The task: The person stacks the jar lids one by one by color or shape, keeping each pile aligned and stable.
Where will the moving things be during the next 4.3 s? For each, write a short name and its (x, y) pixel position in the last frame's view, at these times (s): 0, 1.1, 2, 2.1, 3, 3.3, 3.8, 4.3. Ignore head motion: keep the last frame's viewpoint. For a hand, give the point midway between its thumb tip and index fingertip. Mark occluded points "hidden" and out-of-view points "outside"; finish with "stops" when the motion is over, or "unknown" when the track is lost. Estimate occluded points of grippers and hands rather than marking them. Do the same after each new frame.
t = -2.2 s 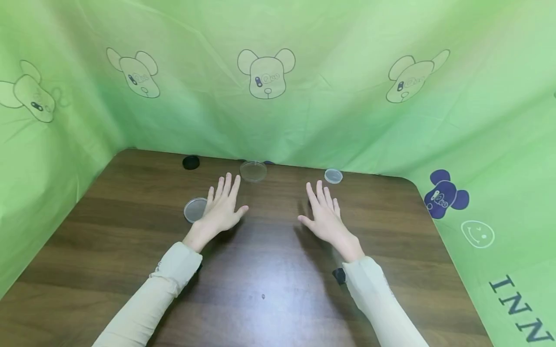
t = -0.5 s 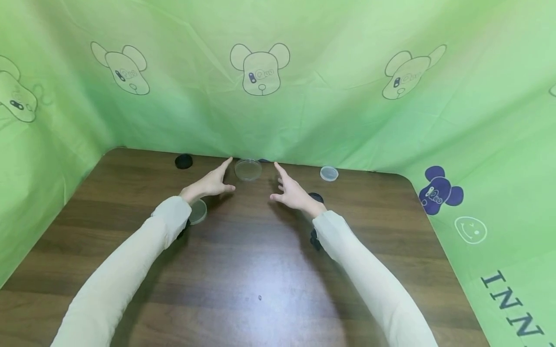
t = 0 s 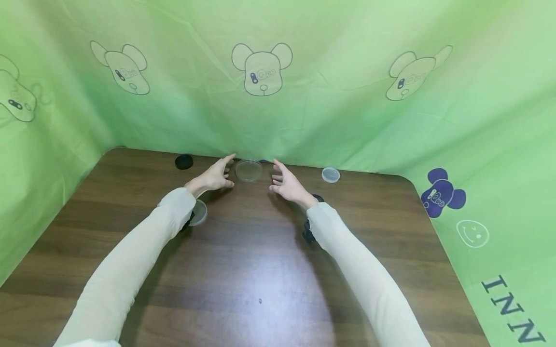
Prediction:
left hand: (249, 169) (255, 169) (257, 174) stops
right hand: (286, 172) (276, 170) (272, 173) (272, 174) stops

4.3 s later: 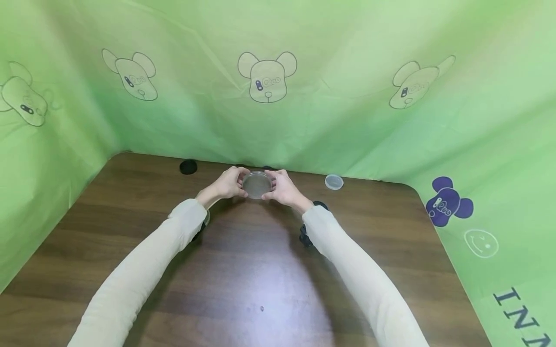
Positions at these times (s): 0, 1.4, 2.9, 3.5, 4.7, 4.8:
large clear lid: (257, 185) (266, 195) (282, 213) (289, 220) (303, 236) (304, 236)
left hand: (262, 184) (272, 195) (289, 210) (295, 218) (310, 232) (310, 233)
right hand: (278, 183) (288, 196) (306, 213) (313, 221) (328, 235) (329, 235)

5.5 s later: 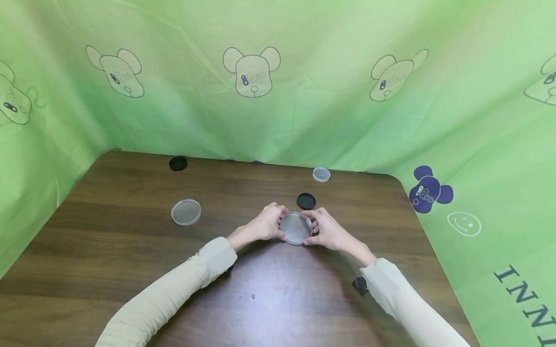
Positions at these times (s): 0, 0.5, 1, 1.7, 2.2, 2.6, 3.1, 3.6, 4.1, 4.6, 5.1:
left hand: (302, 226) (305, 228) (308, 229) (308, 228) (308, 227) (306, 227) (302, 227) (294, 216) (286, 211) (268, 205) (245, 201)
right hand: (318, 227) (322, 230) (324, 231) (326, 229) (325, 227) (324, 227) (325, 225) (322, 216) (307, 214) (289, 211) (275, 207)

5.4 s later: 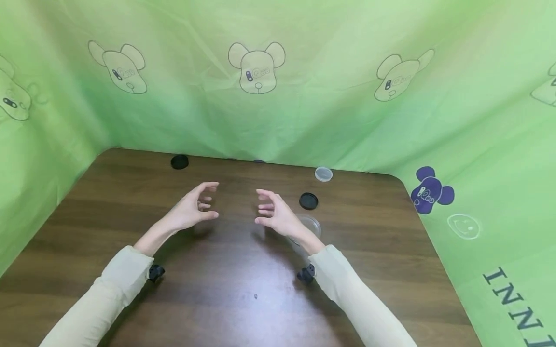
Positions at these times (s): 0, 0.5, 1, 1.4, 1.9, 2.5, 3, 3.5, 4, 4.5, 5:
left hand: (234, 198) (211, 196) (192, 195) (191, 203) (193, 204) (199, 210) (199, 212) stops
right hand: (271, 206) (241, 212) (225, 212) (219, 207) (214, 206) (213, 209) stops

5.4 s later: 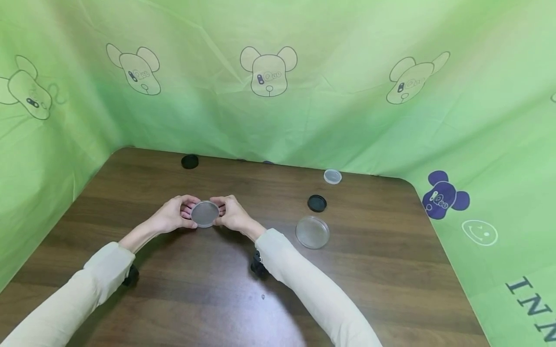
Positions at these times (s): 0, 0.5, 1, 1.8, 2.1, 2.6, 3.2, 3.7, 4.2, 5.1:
medium translucent lid: (205, 214) (209, 214) (213, 213) (221, 211) (226, 211) (232, 212) (238, 214) (246, 218) (251, 221) (266, 225)
left hand: (213, 214) (218, 214) (221, 213) (229, 211) (233, 210) (239, 212) (245, 214) (253, 218) (258, 221) (273, 225)
right hand: (227, 213) (231, 212) (233, 212) (242, 210) (246, 210) (252, 211) (259, 212) (266, 217) (272, 220) (287, 223)

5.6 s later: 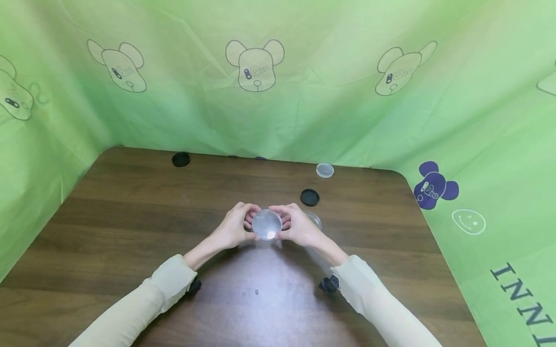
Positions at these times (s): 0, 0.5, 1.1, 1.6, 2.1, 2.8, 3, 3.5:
medium translucent lid: (267, 225) (280, 225) (293, 225) (301, 222) (305, 224) stops
left hand: (274, 225) (287, 225) (301, 225) (309, 222) stops
right hand: (287, 223) (301, 224) (314, 224) (322, 221) (327, 222) stops

